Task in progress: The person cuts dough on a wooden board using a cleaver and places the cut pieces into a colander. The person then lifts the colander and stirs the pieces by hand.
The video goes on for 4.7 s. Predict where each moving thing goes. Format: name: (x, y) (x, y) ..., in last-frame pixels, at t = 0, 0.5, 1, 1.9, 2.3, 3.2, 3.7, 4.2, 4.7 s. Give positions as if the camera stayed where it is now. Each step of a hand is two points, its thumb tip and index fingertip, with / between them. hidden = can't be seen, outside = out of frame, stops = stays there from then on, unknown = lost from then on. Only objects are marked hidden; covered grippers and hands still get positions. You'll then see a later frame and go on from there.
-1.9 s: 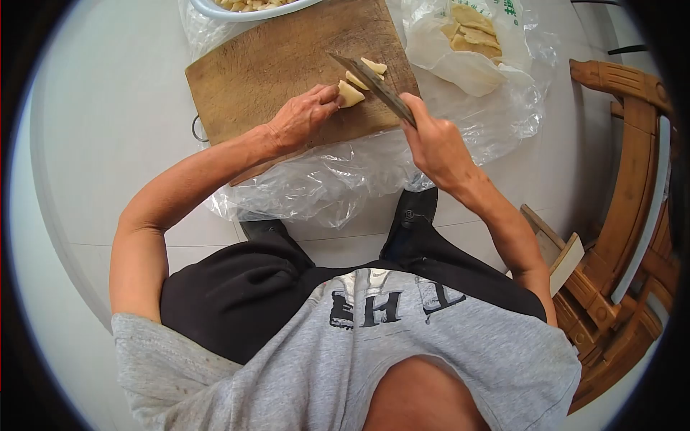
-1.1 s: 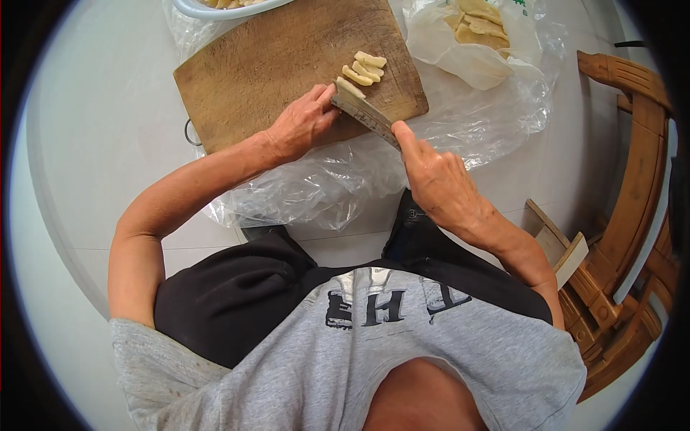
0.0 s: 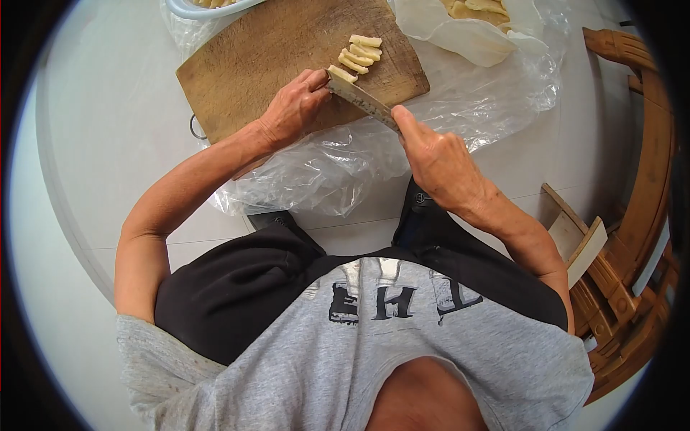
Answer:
metal cleaver with wooden handle: (361, 100) (347, 89) (355, 69) (333, 73) (351, 75) (366, 102) (353, 100) (349, 77) (340, 96)
flat piece of dough: (341, 75) (339, 73) (338, 79) (335, 81) (334, 82) (331, 80) (329, 80) (330, 84) (323, 79)
right hand: (417, 143)/(405, 117) (405, 133)/(397, 110) (399, 112)/(396, 94) (385, 108)/(382, 92) (387, 114)/(389, 93) (412, 140)/(406, 122) (407, 140)/(399, 125) (381, 114)/(382, 94) (398, 134)/(389, 119)

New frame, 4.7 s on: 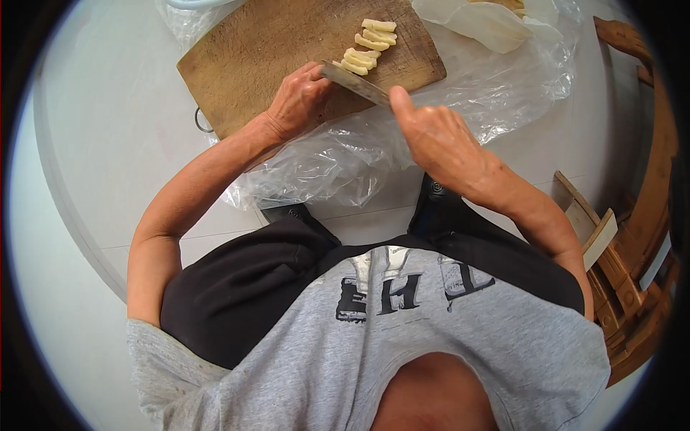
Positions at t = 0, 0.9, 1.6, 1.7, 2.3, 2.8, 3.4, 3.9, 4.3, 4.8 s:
metal cleaver with wooden handle: (357, 84) (368, 81) (447, 99) (453, 107) (453, 118) (455, 118) (455, 118) (452, 117) (451, 115) (461, 89)
bunch of cut dough strips: (370, 45) (370, 45) (370, 45) (370, 45) (370, 45) (370, 45) (370, 45) (370, 45) (370, 45) (383, 54)
flat piece of dough: (335, 66) hidden (341, 73) (341, 73) (343, 75) (352, 76) outside hidden hidden hidden
left hand: (327, 91)/(336, 81) (328, 89)/(336, 80) (345, 80)/(339, 60) (349, 77)/(341, 59) (333, 74)/(335, 65) (353, 93)/(347, 74) outside unknown
right hand: (418, 124)/(409, 108) (418, 120)/(415, 108) (467, 138)/(475, 127) (472, 142)/(477, 134) (470, 147)/(468, 138) (470, 148)/(473, 145) (470, 149)/(470, 140) (468, 150)/(474, 141) (464, 155)/(474, 144) (472, 125)/(480, 117)

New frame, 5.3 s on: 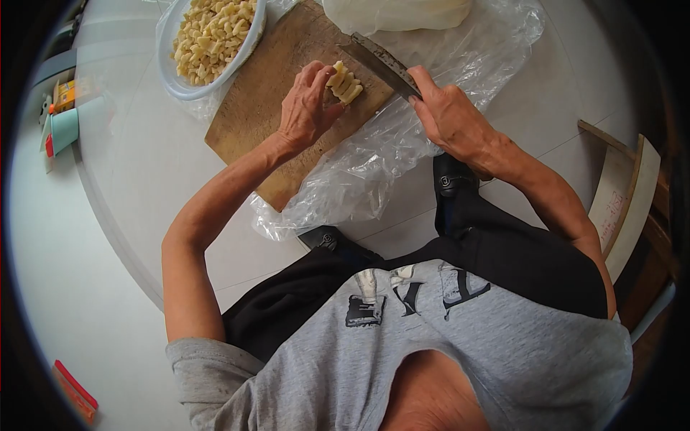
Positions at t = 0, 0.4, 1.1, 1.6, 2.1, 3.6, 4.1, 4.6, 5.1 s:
metal cleaver with wooden handle: (382, 67) (379, 74) (374, 92) (365, 89) (356, 88) (403, 78) (420, 87) (410, 99) (407, 100)
bunch of cut dough strips: (344, 83) (344, 82) (341, 81) (341, 82) (338, 76) (362, 76) (369, 81) (355, 84) (197, 45)
left hand: (341, 107)/(334, 71) (340, 104)/(335, 71) (339, 104)/(330, 72) (337, 102)/(328, 76) (338, 104)/(329, 74) (358, 91)/(358, 64) (357, 93)/(373, 66) (350, 90)/(354, 73) (180, 31)/(186, 24)
right hand: (413, 100)/(419, 87) (419, 105)/(417, 94) (404, 119)/(410, 103) (396, 118)/(400, 100) (394, 120)/(395, 105) (430, 108)/(438, 96) (441, 114)/(445, 109) (431, 115)/(435, 115) (427, 118)/(428, 112)

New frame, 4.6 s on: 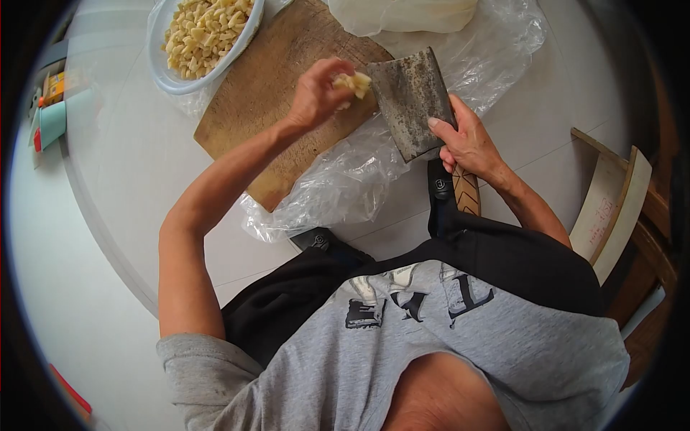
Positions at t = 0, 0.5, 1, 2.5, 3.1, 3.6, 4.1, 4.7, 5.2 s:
metal cleaver with wooden handle: (412, 102) (409, 104) (410, 104) (395, 94) (384, 95) (395, 104) (414, 115) (398, 112) (385, 111)
bunch of cut dough strips: (354, 84) (190, 37) hidden hidden hidden hidden hidden hidden hidden
small dough chunk: hidden (296, 68) (296, 68) (296, 68) (296, 68) (296, 68) (296, 68) (272, 65) hidden
single dough strip: hidden hidden hidden (344, 81) (348, 81) (315, 81) hidden hidden hidden
left hand: (349, 90)/(354, 73) (174, 21)/(180, 14) (289, 10)/(290, 2) (343, 90)/(335, 86) (345, 85)/(340, 82) (331, 86)/(331, 77) (301, 58)/(298, 54) (282, 66)/(281, 55) (205, 34)/(198, 21)
right hand: (433, 120)/(436, 120) (429, 123)/(429, 117) (429, 122)/(434, 122) (423, 122)/(428, 110) (411, 121)/(420, 111) (446, 136)/(435, 114) (443, 146)/(443, 129) (425, 132)/(427, 119) (412, 130)/(412, 122)

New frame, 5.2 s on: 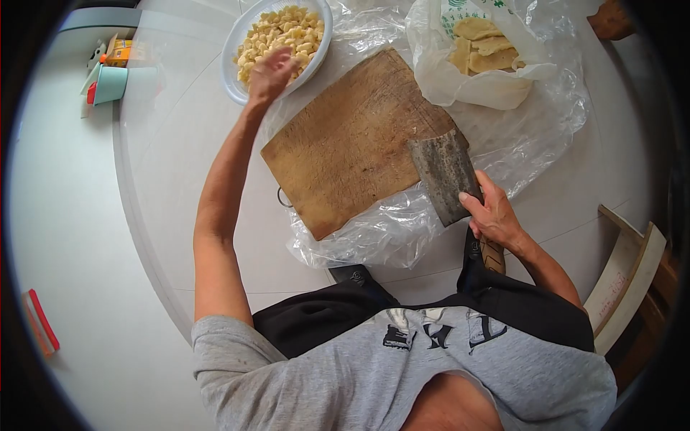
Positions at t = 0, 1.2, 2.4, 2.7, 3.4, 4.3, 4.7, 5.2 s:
left hand: (297, 62)/(291, 47) (352, 287)/(370, 246) (356, 293)/(376, 245) (361, 289)/(385, 241) (385, 304)/(414, 254) (387, 330)/(417, 282) (379, 310)/(404, 265) (381, 310)/(406, 265)
right hand: (465, 197)/(465, 189) (475, 176)/(479, 155) unknown

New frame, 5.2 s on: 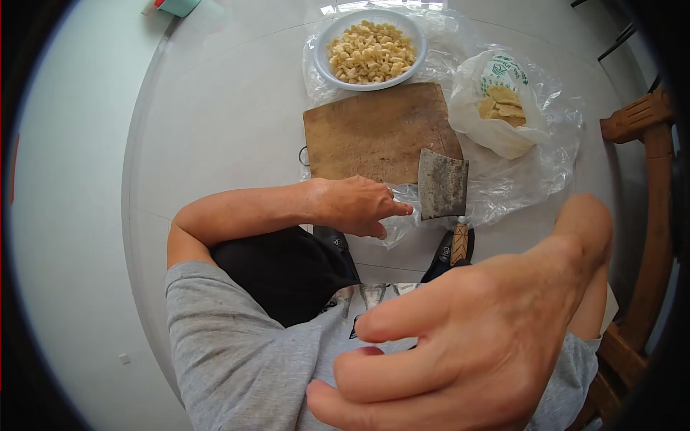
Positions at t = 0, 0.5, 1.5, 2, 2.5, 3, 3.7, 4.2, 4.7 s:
left hand: (380, 234)/(408, 208) (368, 244)/(395, 219) (404, 57)/(391, 43) (355, 36)/(343, 31) (407, 56)/(412, 48) (383, 71)/(379, 57) (367, 62)/(373, 46) (351, 54)/(349, 47) (360, 55)/(366, 46)
right hand: (366, 321)/(338, 327) (407, 287)/(386, 276) (451, 231)/(468, 206) (452, 229)/(466, 204) (452, 227)/(464, 206) stops

